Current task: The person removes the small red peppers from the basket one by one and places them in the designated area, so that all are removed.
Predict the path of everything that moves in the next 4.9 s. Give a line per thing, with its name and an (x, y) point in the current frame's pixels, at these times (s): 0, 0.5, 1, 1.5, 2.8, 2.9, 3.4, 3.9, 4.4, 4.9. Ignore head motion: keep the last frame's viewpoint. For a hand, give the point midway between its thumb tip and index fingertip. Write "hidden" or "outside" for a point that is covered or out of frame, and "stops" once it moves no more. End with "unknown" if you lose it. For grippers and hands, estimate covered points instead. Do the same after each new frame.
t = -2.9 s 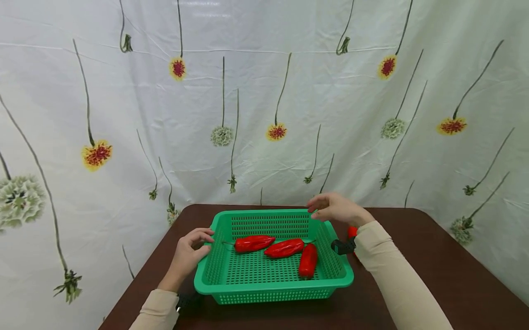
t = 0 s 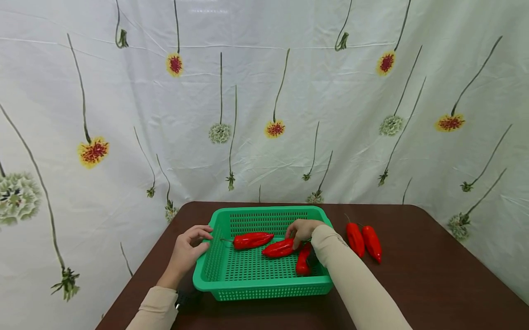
red pepper: (281, 248) (277, 250) (273, 251) (270, 247) (272, 228) (273, 226) (280, 211) (291, 201) (305, 198) (326, 195)
right hand: (278, 243) (275, 246) (271, 245) (268, 242) (272, 226) (272, 225) (279, 213) (289, 204) (303, 202) (323, 199)

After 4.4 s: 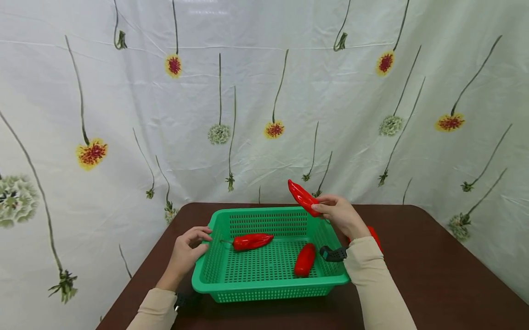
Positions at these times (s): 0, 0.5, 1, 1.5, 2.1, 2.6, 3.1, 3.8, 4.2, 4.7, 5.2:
red pepper: (304, 199) (325, 196) (338, 198) (350, 204) (366, 213) (378, 221) (386, 229) (384, 238) stops
right hand: (302, 203) (323, 200) (335, 203) (346, 209) (361, 219) (371, 227) (378, 235) (378, 243) stops

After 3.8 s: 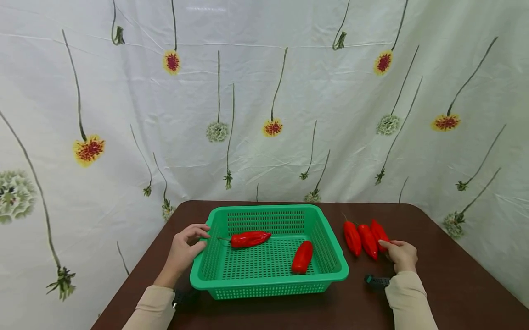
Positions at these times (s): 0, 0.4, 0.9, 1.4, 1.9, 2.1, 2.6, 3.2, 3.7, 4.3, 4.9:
right hand: (374, 241) (373, 242) (371, 243) (375, 242) (379, 234) (377, 230) (368, 215) (358, 208) (353, 205) (352, 205) (346, 206)

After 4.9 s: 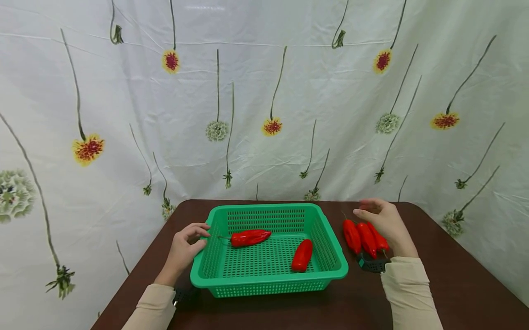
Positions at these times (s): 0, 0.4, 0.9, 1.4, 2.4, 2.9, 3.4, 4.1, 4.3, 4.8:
right hand: (345, 205) (341, 206) (337, 206) (330, 208) (306, 218) (294, 228) (284, 231) (279, 234) (281, 236) (284, 241)

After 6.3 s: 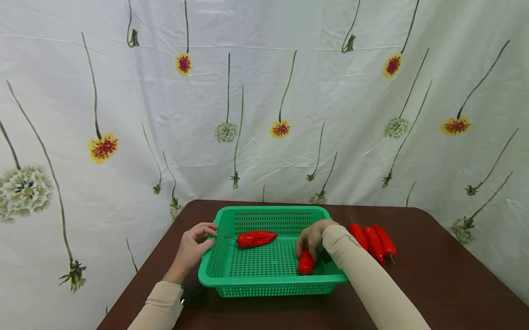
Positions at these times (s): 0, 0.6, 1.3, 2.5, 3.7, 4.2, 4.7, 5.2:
red pepper: (308, 260) (307, 261) (303, 260) (291, 243) (308, 228) (322, 227) (333, 225) (349, 221)
right hand: (295, 257) (298, 258) (295, 257) (277, 242) (295, 224) (311, 224) (322, 220) (340, 218)

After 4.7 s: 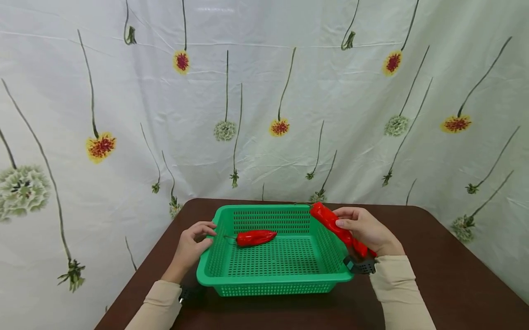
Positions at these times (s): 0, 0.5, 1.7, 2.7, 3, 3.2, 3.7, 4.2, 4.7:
red pepper: (332, 224) (349, 220) (382, 222) (395, 230) (397, 233) (400, 235) (402, 239) (401, 242) (399, 242)
right hand: (322, 219) (339, 217) (371, 215) (387, 226) (390, 230) (392, 232) (394, 238) stops

